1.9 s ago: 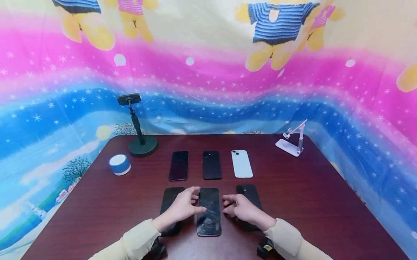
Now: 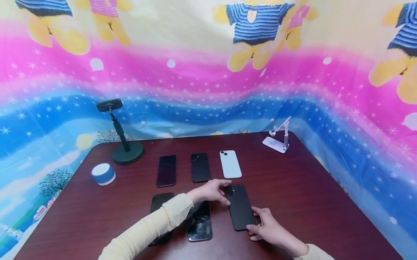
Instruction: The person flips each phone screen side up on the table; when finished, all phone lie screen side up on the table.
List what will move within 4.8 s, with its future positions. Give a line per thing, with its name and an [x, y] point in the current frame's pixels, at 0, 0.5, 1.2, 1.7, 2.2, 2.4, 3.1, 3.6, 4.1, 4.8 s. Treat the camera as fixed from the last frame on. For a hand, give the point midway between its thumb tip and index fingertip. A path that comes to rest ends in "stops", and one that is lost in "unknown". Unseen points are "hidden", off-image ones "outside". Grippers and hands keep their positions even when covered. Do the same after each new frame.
black smartphone: [240, 207] [240, 208] [237, 206] [235, 207] [233, 209] [232, 211] [236, 214] [234, 214] [235, 212] [237, 209]
right hand: [246, 217] [244, 217] [238, 216] [235, 221] [233, 224] [231, 226] [231, 207] [232, 205] [239, 205] [241, 202]

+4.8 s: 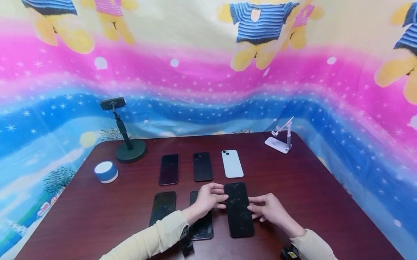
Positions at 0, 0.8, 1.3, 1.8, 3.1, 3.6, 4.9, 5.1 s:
left hand: [223, 191] [225, 199] [225, 202] [225, 203] [207, 179] [191, 161] [193, 157] [193, 156]
right hand: [243, 202] [246, 205] [245, 206] [245, 206] [235, 188] [213, 177] [208, 175] [207, 175]

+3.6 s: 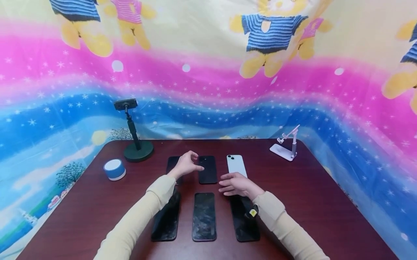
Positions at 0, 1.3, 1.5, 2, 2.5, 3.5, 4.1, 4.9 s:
left hand: [197, 163] [199, 159] [199, 158] [197, 157] [195, 154] [196, 151] stops
right hand: [218, 180] [214, 178] [212, 178] [210, 178] [206, 177] [204, 177] [204, 178] [201, 171]

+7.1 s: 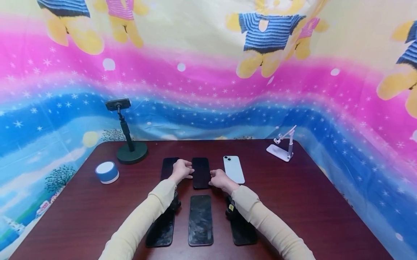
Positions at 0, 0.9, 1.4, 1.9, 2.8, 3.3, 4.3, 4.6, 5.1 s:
left hand: [190, 167] [189, 168] [197, 162] [216, 164] [222, 161] [224, 160] [219, 158] [217, 156] [218, 159]
right hand: [207, 177] [206, 177] [210, 177] [234, 180] [237, 180] [236, 181] [232, 180] [229, 179] [227, 179]

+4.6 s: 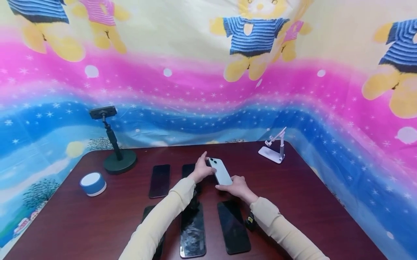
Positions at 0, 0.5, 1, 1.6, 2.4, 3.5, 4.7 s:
left hand: [208, 160] [209, 164] [209, 158] [211, 157] [207, 165] [209, 173] [208, 180]

